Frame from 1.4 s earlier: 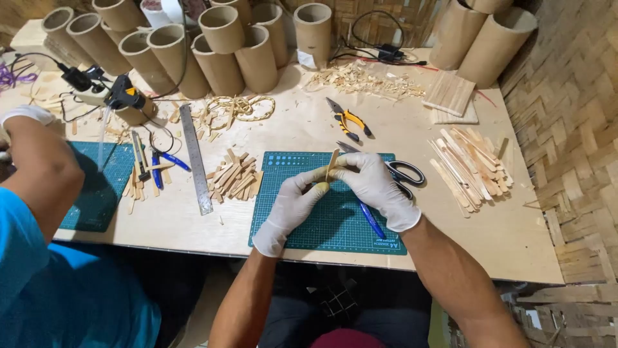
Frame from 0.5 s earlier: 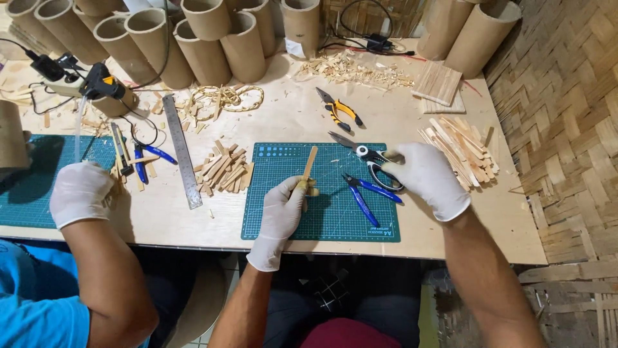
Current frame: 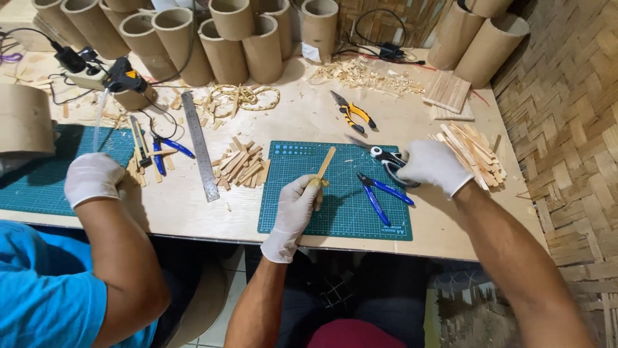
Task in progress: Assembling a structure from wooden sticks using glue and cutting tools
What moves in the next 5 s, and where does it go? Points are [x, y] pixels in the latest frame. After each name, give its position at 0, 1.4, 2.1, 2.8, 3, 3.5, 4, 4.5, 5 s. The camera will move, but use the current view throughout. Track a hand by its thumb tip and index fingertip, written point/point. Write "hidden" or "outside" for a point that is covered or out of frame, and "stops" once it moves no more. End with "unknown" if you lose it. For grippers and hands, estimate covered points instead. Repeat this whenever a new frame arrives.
black and white scissors: [380, 155] [354, 219] [349, 218] [353, 214] [355, 215] [357, 213] [356, 209] [354, 206] [358, 211]
wooden craft stick: [325, 164] [341, 184] [339, 184] [347, 186] [349, 188] [352, 189] [352, 190] [351, 189] [324, 151]
left hand: [320, 182]/[328, 184] [326, 199]/[334, 204] [325, 199]/[332, 209] [335, 201]/[338, 211] [337, 204]/[340, 212] [338, 207]/[341, 210] [339, 206]/[341, 211] [337, 202]/[337, 207] [338, 201]/[339, 207]
right hand: [396, 178]/[407, 172] [367, 250]/[358, 249] [352, 242]/[355, 247] [356, 235]/[375, 248] [357, 236]/[380, 249] [357, 229]/[370, 250] [354, 225]/[361, 244] [353, 222]/[357, 241] [349, 228]/[360, 247]

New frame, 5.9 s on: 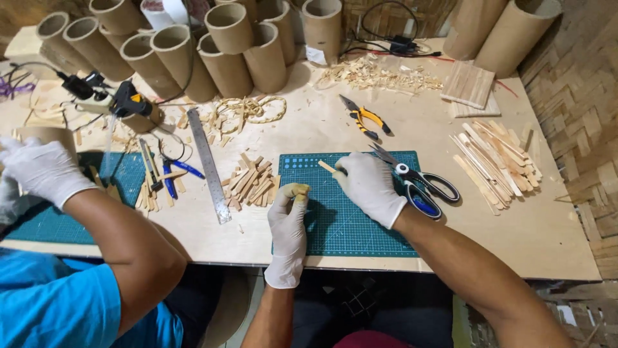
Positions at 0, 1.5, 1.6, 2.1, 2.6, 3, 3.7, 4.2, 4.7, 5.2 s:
wooden craft stick: [328, 168] [344, 187] [344, 188] [341, 190] [339, 191] [341, 189] [341, 203] [350, 204] [298, 172] hidden
left hand: [306, 190]/[303, 188] [347, 192]/[343, 182] [345, 193]/[340, 185] [343, 197]/[336, 195] [343, 200]/[338, 199] [348, 197]/[337, 196] [346, 207]/[339, 205] [355, 200]/[356, 196] [302, 176]/[294, 170] [221, 183]/[228, 173]
right hand: [337, 173]/[336, 168] [347, 186]/[344, 175] [343, 192]/[341, 180] [340, 193]/[343, 180] [340, 193]/[340, 184] [341, 195]/[341, 177] [337, 221]/[333, 187] [343, 227]/[343, 181] [360, 217]/[361, 156] [533, 137]/[518, 137]

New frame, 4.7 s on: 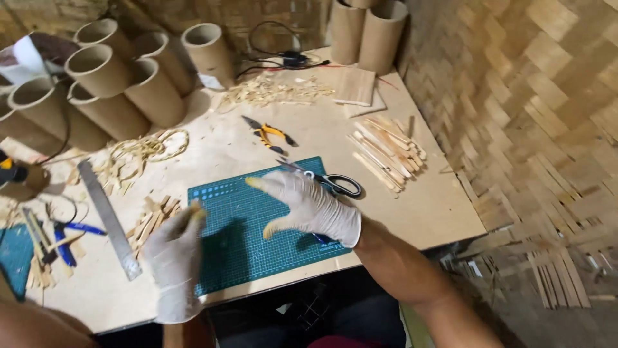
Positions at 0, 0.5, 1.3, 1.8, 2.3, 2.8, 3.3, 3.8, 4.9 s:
wooden craft stick: hidden hidden [365, 120] [252, 170] [251, 179] [247, 182] [252, 180] [254, 186] [249, 187]
left hand: [203, 210]/[196, 205] [126, 236]/[132, 223] [256, 185]/[251, 176] [257, 188]/[250, 181] [259, 191]/[253, 184] [255, 191]/[251, 185] [256, 192]/[251, 178] [264, 196]/[256, 183] [256, 192]/[253, 187]
right hand: [264, 238]/[249, 179] [399, 127]/[391, 129] [371, 130]/[366, 127] [257, 183]/[252, 177] [248, 185]/[249, 172] [254, 195]/[254, 186] [254, 194]/[258, 188] [252, 195]/[259, 194] [254, 199]/[260, 193]

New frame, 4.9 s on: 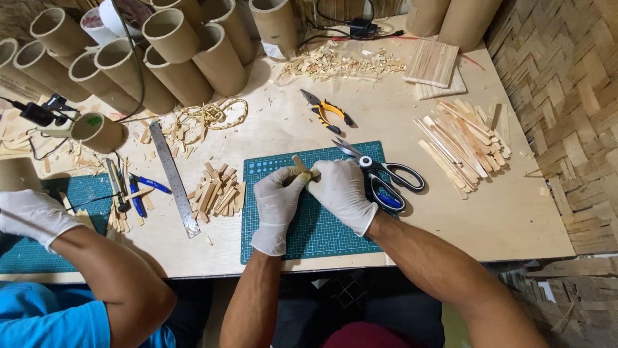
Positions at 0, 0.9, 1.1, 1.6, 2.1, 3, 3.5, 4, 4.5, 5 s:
black and white scissors: [373, 167] [373, 167] [373, 167] [373, 167] [373, 167] [373, 167] [373, 167] [373, 167] [368, 170] [389, 185]
wooden craft stick: [301, 166] [291, 161] [301, 163] [305, 168] [309, 164] [304, 169] [314, 161] [318, 201] [306, 195] [286, 201]
left hand: [308, 173]/[306, 168] [299, 169]/[296, 165] [305, 174]/[302, 169] [309, 175]/[305, 173] [311, 176]/[309, 171] [312, 178]/[305, 177] [316, 186]/[312, 180] [314, 219]/[321, 218] [296, 213]/[305, 221] [277, 223]/[289, 219]
right hand: [306, 179]/[312, 174] [304, 185]/[307, 168] [315, 171]/[309, 162] [305, 172]/[300, 166] [310, 170]/[305, 164] [303, 179]/[299, 165] [310, 176]/[311, 169] [323, 213]/[321, 202] [367, 204]/[391, 198] [413, 227]/[379, 220]

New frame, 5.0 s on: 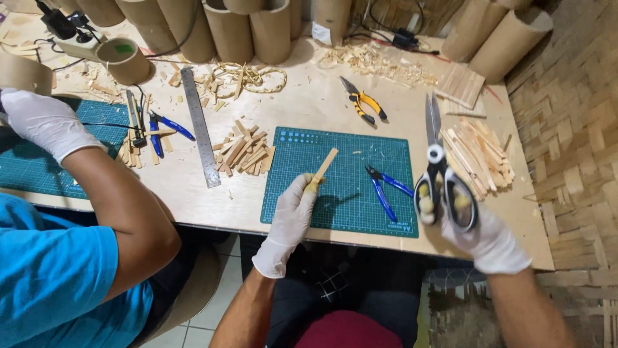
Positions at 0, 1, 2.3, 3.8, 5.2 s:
black and white scissors: [437, 164] [372, 216] [368, 215] [382, 188] [413, 153]
wooden craft stick: [325, 165] [348, 179] [347, 182] [329, 165] [328, 161]
left hand: [314, 183]/[325, 183] [337, 201]/[346, 207] [340, 205]/[345, 210] [318, 194]/[330, 200] [330, 163]/[324, 157]
right hand: [459, 202]/[422, 194] [376, 237]/[378, 242] [366, 232]/[386, 244] [387, 208]/[400, 216] [332, 153]/[330, 151]

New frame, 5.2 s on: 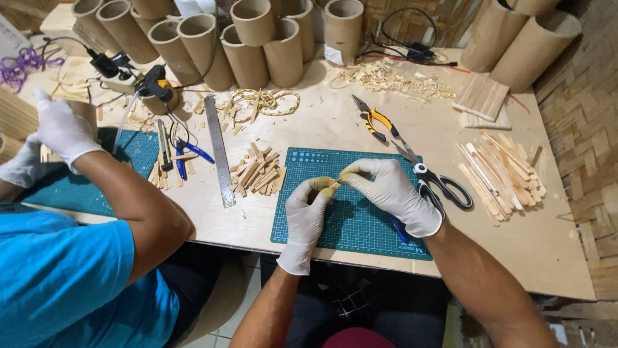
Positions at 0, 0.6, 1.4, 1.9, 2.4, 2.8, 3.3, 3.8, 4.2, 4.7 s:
left hand: [337, 186]/[332, 180] [342, 188]/[337, 180] [345, 189]/[338, 179] [339, 183]/[336, 174] [337, 183]/[335, 175] [343, 185]/[338, 175] [342, 184]/[339, 175] [341, 183]/[339, 174] [345, 183]/[344, 175] [345, 187]/[343, 179]

